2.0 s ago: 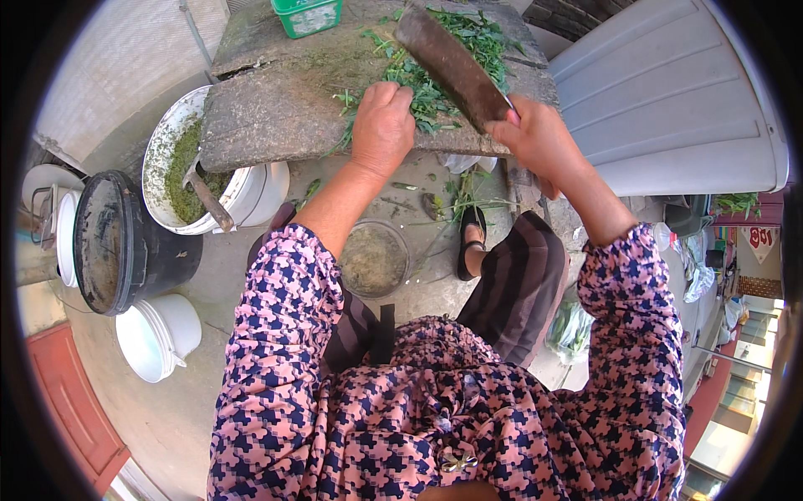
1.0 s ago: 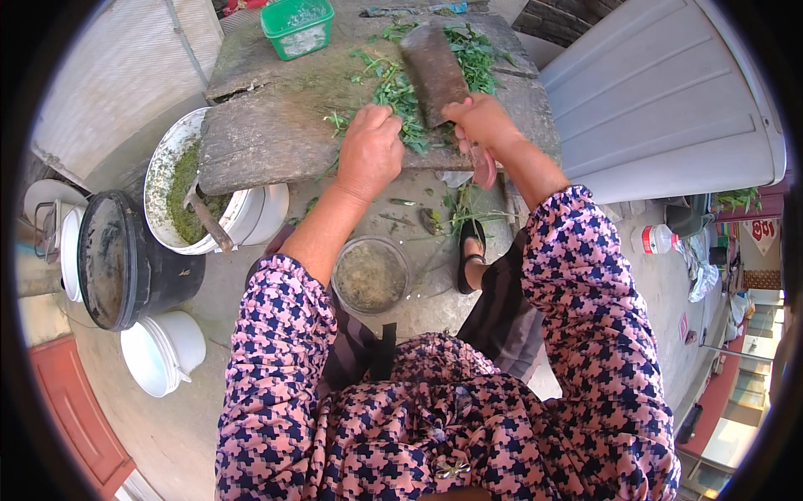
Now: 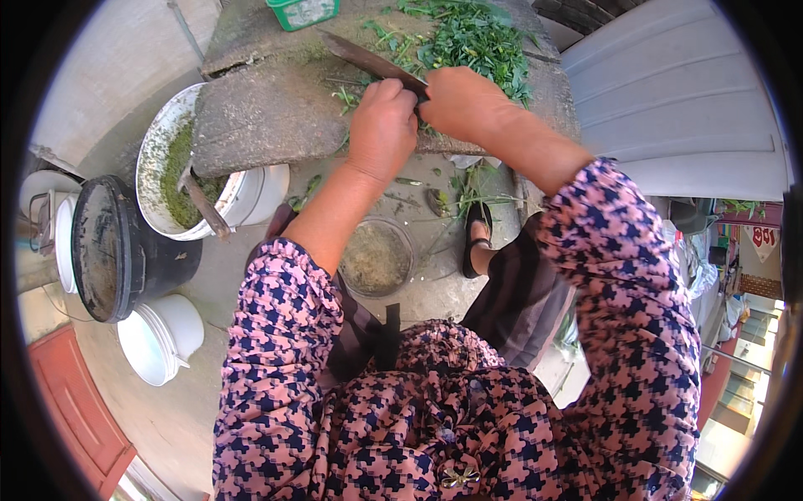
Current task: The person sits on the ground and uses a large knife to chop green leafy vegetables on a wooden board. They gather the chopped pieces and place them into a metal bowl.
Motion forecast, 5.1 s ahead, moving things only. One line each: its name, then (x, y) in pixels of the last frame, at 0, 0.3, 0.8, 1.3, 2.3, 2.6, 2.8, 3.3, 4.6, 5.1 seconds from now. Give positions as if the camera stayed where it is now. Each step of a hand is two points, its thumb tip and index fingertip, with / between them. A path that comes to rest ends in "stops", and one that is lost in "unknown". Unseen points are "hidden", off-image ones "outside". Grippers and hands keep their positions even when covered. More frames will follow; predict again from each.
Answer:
cleaver with pink handle: (385, 68) (445, 49) (545, 44) (581, 57) (596, 73) (598, 73) (599, 73) (594, 72) (569, 58) (573, 62)
pile of leafy greens: (457, 50) (435, 53) (446, 55) (442, 44) (424, 63) (436, 61) (438, 54) (429, 42) (420, 54) (417, 51)
left hand: (407, 109)/(409, 105) (412, 120)/(411, 102) (386, 98)/(390, 77) (328, 74)/(310, 37) (490, 35)/outside (497, 13)/(495, 3) outside (487, 78)/(507, 74) (334, 79)/(302, 43) (309, 59)/(299, 32)
right hand: (429, 105)/(446, 102) (452, 78)/(466, 87) (541, 75)/(542, 84) (573, 83)/(571, 93) (590, 89)/(581, 94) (593, 87)/(585, 93) (594, 88)/(589, 96) (592, 87)/(579, 89) (568, 74)/(558, 78) (573, 75)/(567, 84)

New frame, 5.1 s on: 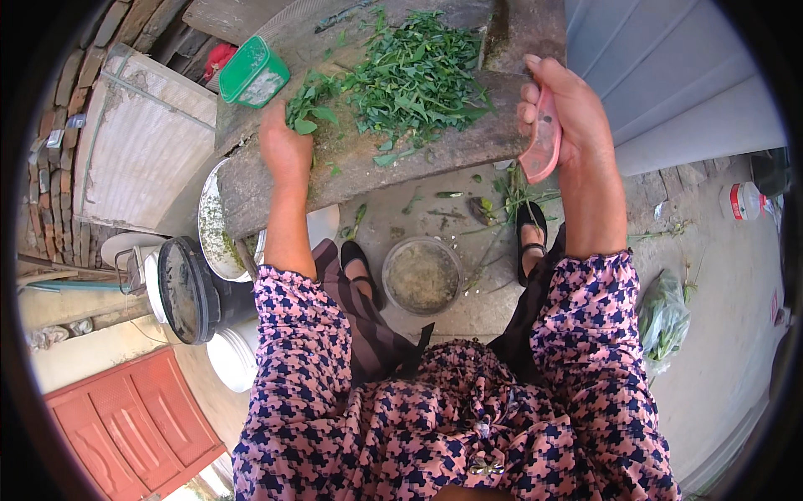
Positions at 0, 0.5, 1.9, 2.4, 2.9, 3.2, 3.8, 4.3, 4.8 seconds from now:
cleaver with pink handle: (527, 40) (529, 45) (549, 39) (549, 37) (542, 37) (536, 35) (523, 36) (496, 34) (481, 44)
pile of leafy greens: (404, 80) (398, 84) (368, 82) (366, 76) (399, 83) (399, 78) stops
left hand: (312, 119)/(294, 100) (294, 135)/(266, 94) (428, 75)/(429, 61) (460, 47)/(471, 41) (423, 57)/(410, 48) (393, 57)/(391, 53) (318, 122)/(289, 112) (350, 145)/(339, 118) (323, 91)/(311, 80)
right hand: (532, 55)/(532, 67) (530, 58)/(529, 69) (544, 57)/(543, 71) (543, 57)/(543, 70) (543, 53)/(539, 62) (537, 56)/(533, 65) (523, 57)/(529, 70) (502, 65)/(505, 76) (489, 78)/(497, 85)

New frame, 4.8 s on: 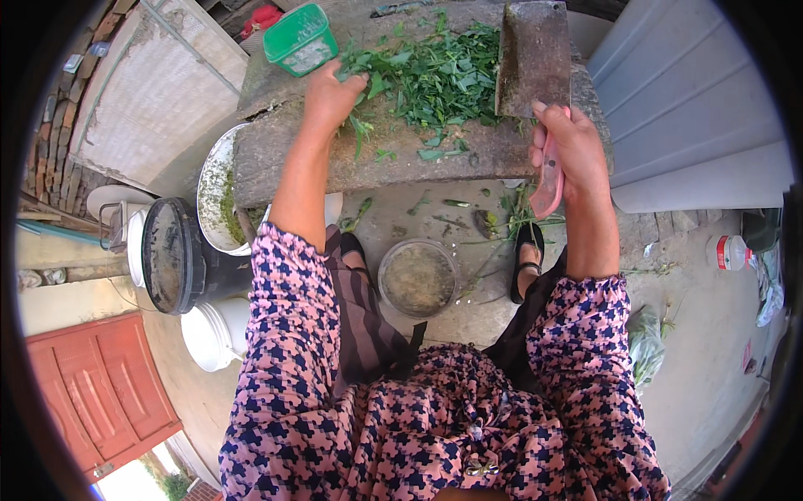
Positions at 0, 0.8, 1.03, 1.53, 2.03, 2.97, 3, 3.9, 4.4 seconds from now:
cleaver with pink handle: (534, 73) (534, 74) (534, 75) (515, 74) (467, 78) (424, 119) (411, 119) (457, 78) (442, 121)
pile of leafy greens: (437, 80) (438, 76) (436, 79) (432, 84) (426, 96) (438, 87) (436, 87) (430, 90) (442, 85)
left hand: (364, 77)/(351, 64) (378, 77)/(357, 62) (367, 86)/(352, 74) (389, 134)/(370, 100) (389, 128)/(382, 117) (405, 141)/(402, 142) stops
right hand: (535, 104)/(539, 112) (534, 105)/(537, 118) (534, 105)/(535, 116) (516, 109)/(520, 123) (489, 139)/(502, 144) (469, 155)/(486, 147) (462, 151)/(477, 144) (488, 122)/(509, 127) (496, 155)/(510, 146)

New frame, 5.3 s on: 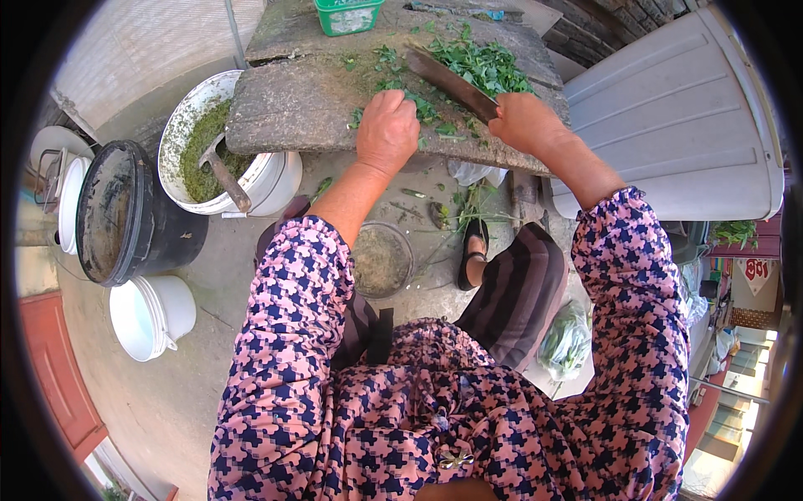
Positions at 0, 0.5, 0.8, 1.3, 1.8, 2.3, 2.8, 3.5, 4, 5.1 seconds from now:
cleaver with pink handle: (457, 88) (461, 108) (461, 114) (443, 79) (470, 78) (445, 111) (444, 74) (450, 116) (433, 113) (439, 116)
pile of leafy greens: (464, 70) (468, 76) (463, 79) (457, 77) (445, 78) (469, 81) (452, 75) (467, 78) (463, 80) (459, 81)
left hand: (412, 116)/(409, 115) (409, 113)/(408, 107) (410, 116)/(407, 117) (420, 125)/(413, 115) (402, 105)/(396, 91) (403, 112)/(399, 110) (401, 117)/(399, 113) (394, 117)/(393, 115) (394, 117)/(395, 115) (389, 119)/(385, 117)
right hand: (494, 123)/(504, 114) (502, 152)/(519, 146) (504, 155)/(523, 153) (454, 109)/(466, 118) (488, 126)/(504, 132) (490, 153)/(500, 147) (451, 102)/(461, 112) (491, 157)/(506, 153) (472, 155)/(483, 152) (480, 159)/(494, 152)

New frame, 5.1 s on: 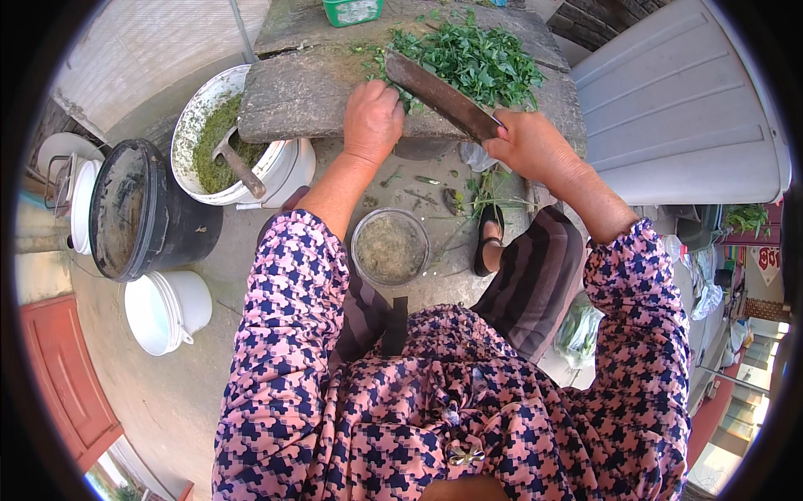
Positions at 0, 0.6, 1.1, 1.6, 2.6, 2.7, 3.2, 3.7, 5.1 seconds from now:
cleaver with pink handle: (448, 100) (447, 105) (392, 77) (434, 80) (442, 80) (437, 85) (403, 71) (458, 81) (448, 59)
left hand: (398, 105)/(394, 104) (399, 105)/(397, 105) (401, 109)/(397, 107) (401, 112)/(400, 110) (395, 99)/(394, 95) (393, 99)/(394, 94) (397, 101)/(394, 103) (396, 101)/(395, 103) (382, 108)/(389, 94)
right hand: (492, 144)/(506, 136) (494, 152)/(504, 144) (434, 113)/(443, 108) (460, 110)/(477, 113) (482, 122)/(504, 117) (483, 126)/(499, 119) (447, 107)/(456, 103) (481, 121)/(493, 126) (467, 95)/(482, 103)

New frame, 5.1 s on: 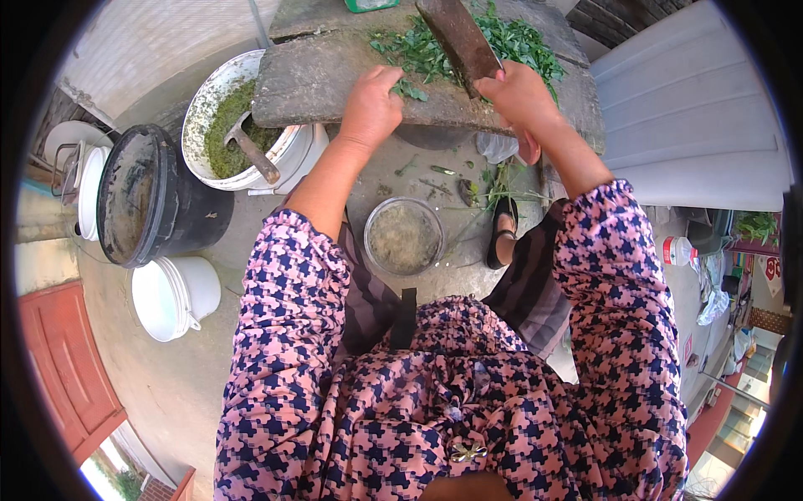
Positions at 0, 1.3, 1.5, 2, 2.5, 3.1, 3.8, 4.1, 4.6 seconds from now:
cleaver with pink handle: (463, 44) (430, 85) (422, 84) (461, 47) (557, 57) (616, 74) (638, 93) (635, 92) (626, 92)
pile of leafy greens: (474, 53) (479, 55) (481, 54) (489, 49) (458, 47) (466, 49) (497, 42) (484, 32) (438, 44)
left hand: (393, 94)/(400, 79) (393, 98)/(391, 100) (392, 101)/(391, 103) (386, 96)/(384, 95) (381, 51)/(386, 36) (374, 48)/(334, 40) (525, 70)/(534, 27) (520, 61)/(527, 63) outside
right hand: (482, 82)/(499, 91) (475, 123)/(488, 115) (465, 120)/(485, 117) (475, 82)/(486, 87) (557, 83)/(557, 96) (607, 86)/(603, 94) (628, 103)/(622, 109) (625, 102)/(618, 110) (619, 104)/(611, 108)

